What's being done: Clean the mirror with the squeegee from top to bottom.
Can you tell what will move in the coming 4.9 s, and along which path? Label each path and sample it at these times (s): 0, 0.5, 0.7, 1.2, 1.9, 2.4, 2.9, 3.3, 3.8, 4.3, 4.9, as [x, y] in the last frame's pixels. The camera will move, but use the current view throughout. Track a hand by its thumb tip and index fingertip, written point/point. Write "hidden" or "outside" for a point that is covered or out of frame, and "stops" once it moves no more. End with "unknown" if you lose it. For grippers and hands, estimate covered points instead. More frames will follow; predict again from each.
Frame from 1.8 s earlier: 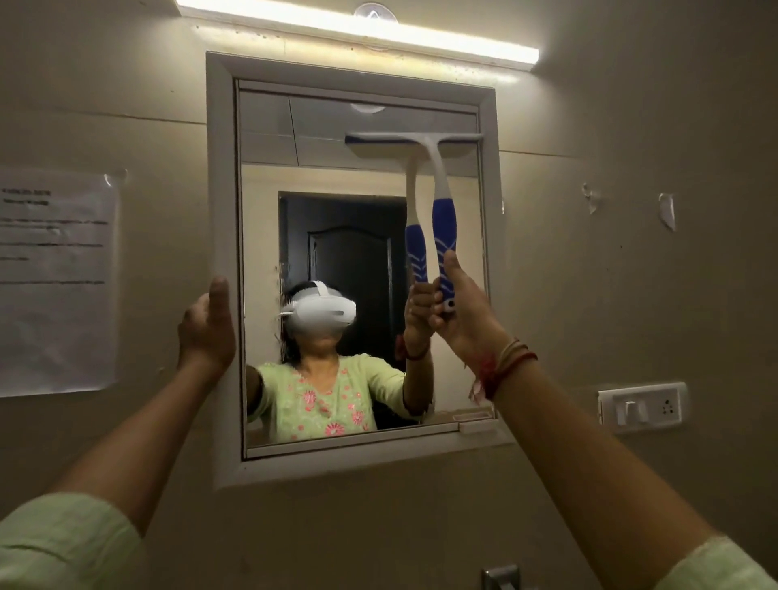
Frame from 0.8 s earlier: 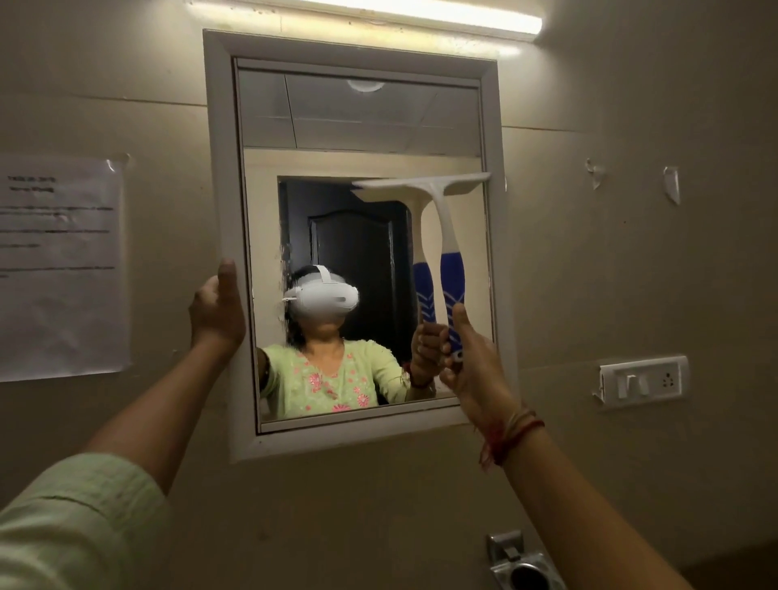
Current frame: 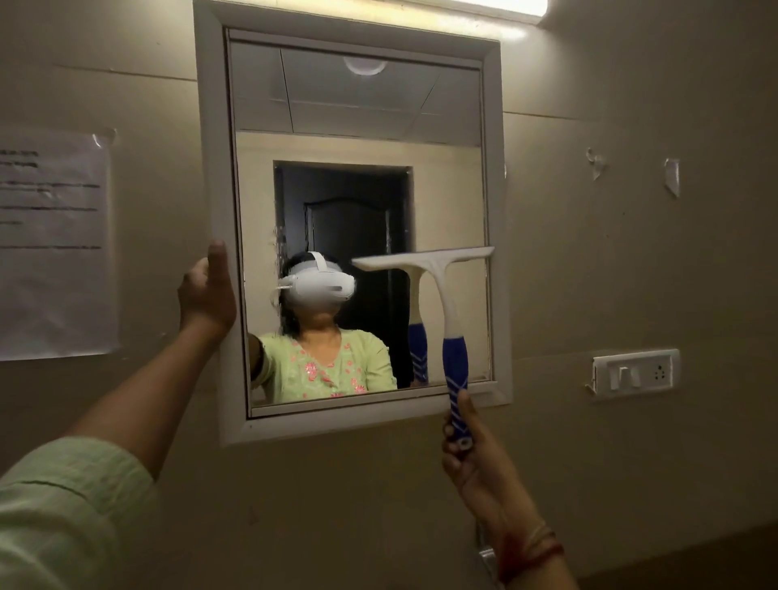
white and blue squeegee: [452, 328] [448, 339] [449, 294] [448, 255] [454, 347] [450, 353] [453, 350] [442, 411] [444, 444] [448, 460] [445, 445]
right hand: [458, 400]/[441, 415] [451, 411]/[436, 425] [456, 361]/[432, 376] [453, 314]/[424, 332] [460, 418]/[442, 436] [455, 424]/[438, 441] [458, 419]/[440, 430] [444, 485]/[426, 498] [444, 511]/[425, 548] [451, 533]/[435, 573] [445, 518]/[428, 560]

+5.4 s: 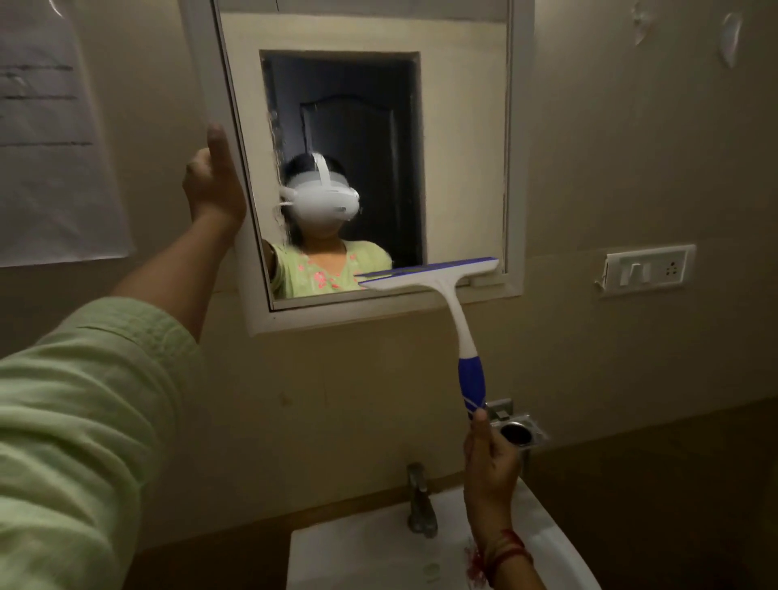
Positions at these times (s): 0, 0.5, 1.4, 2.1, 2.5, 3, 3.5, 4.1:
white and blue squeegee: [467, 346] [472, 59] outside outside outside [308, 2] [315, 39] [319, 83]
right hand: [474, 416]/[458, 440] [447, 152]/[429, 161] [306, 20]/[292, 32] [322, 7]/[302, 27] [312, 28]/[294, 82] unknown

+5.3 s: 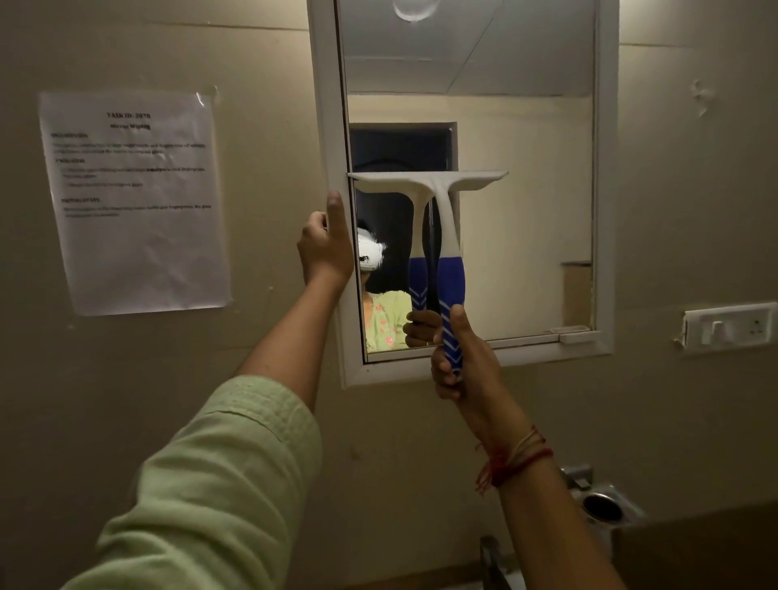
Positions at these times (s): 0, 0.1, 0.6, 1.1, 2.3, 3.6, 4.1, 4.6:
white and blue squeegee: [450, 253] [449, 257] [447, 308] [452, 342] [455, 432] [516, 68] [506, 41] [509, 66]
right hand: [456, 309]/[419, 334] [453, 314]/[419, 342] [448, 368]/[430, 402] [456, 403]/[440, 435] [458, 489]/[443, 528] [530, 122]/[503, 170] [521, 94]/[488, 131] [522, 116]/[499, 167]

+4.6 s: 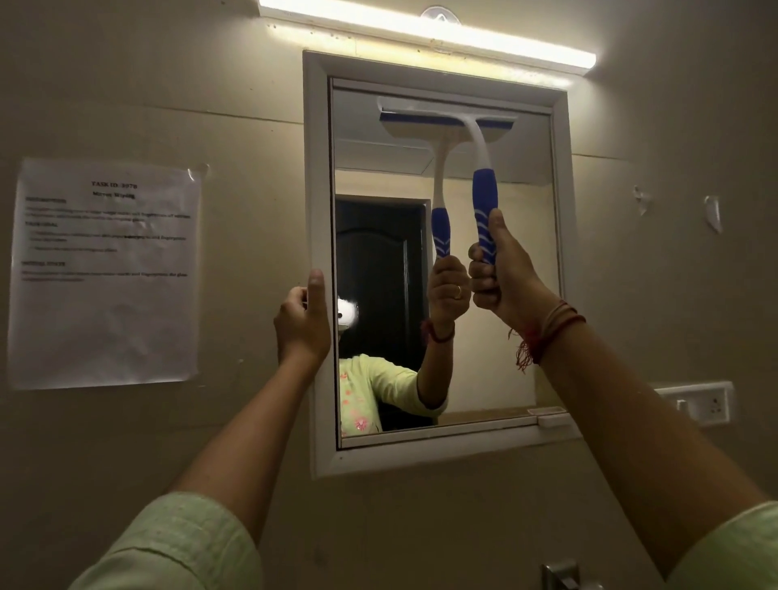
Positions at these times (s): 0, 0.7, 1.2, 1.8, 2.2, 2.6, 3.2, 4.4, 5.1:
white and blue squeegee: [484, 173] [494, 240] [494, 307] [495, 368] [499, 426] [499, 461] [503, 504] [559, 221] [542, 162]
right hand: [496, 213]/[477, 257] [505, 282]/[489, 327] [505, 353]/[487, 397] [507, 424]/[485, 468] [510, 484]/[492, 535] [510, 523]/[492, 573] [512, 569]/outside [572, 266]/[548, 320] [558, 196]/[544, 247]

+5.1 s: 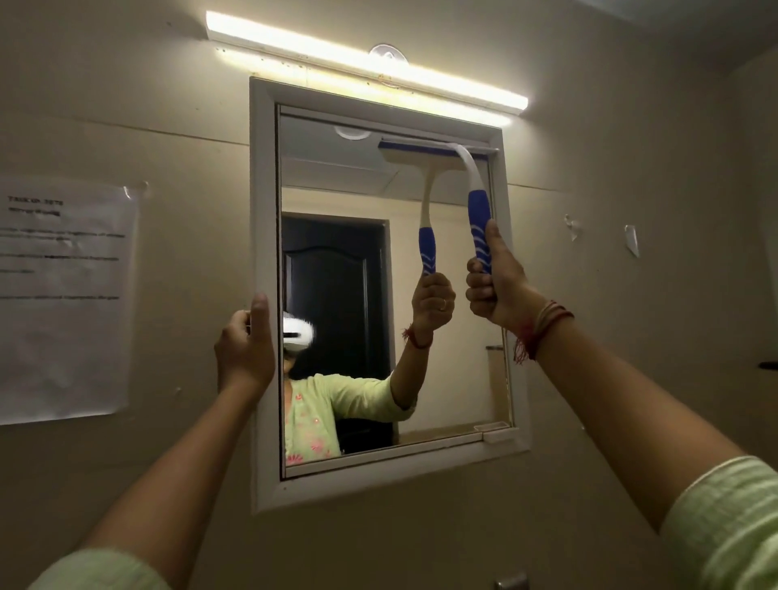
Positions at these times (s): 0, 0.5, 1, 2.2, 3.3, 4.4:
white and blue squeegee: [477, 193] [478, 206] [479, 232] [484, 330] [488, 456] [491, 516]
right hand: [492, 224]/[480, 271] [492, 237]/[481, 284] [494, 264]/[484, 313] [500, 371]/[489, 419] [504, 512]/[486, 558] [508, 577]/outside

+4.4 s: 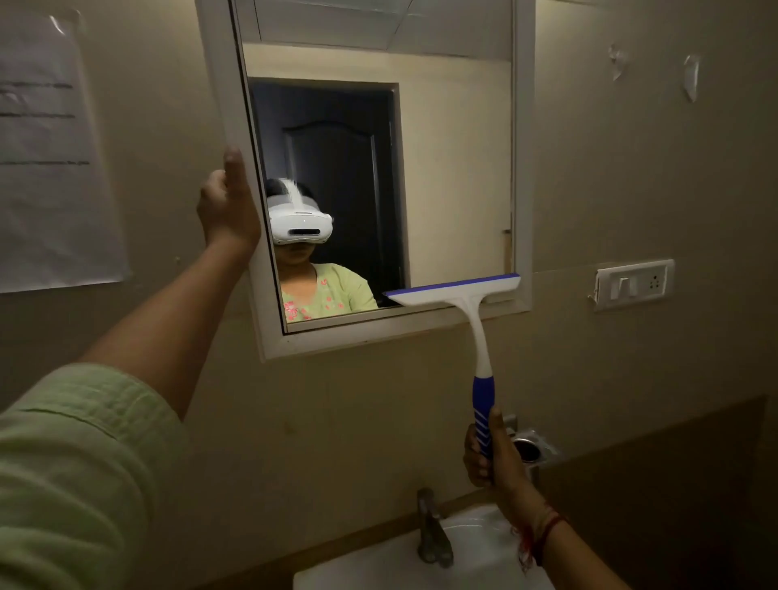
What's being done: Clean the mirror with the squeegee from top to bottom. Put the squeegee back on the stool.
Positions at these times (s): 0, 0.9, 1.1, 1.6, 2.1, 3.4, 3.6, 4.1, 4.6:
white and blue squeegee: [483, 364] [493, 355] [476, 323] [456, 335] [327, 508] outside outside outside outside
left hand: [231, 150]/[242, 196] [229, 153]/[246, 196] [228, 152]/[249, 190] [207, 205]/[222, 218] [187, 588]/[186, 584] outside outside outside outside
right hand: [492, 409]/[474, 447] [502, 405]/[483, 447] [491, 370]/[472, 418] [499, 389]/[469, 444] [399, 511]/[413, 587] outside outside outside outside

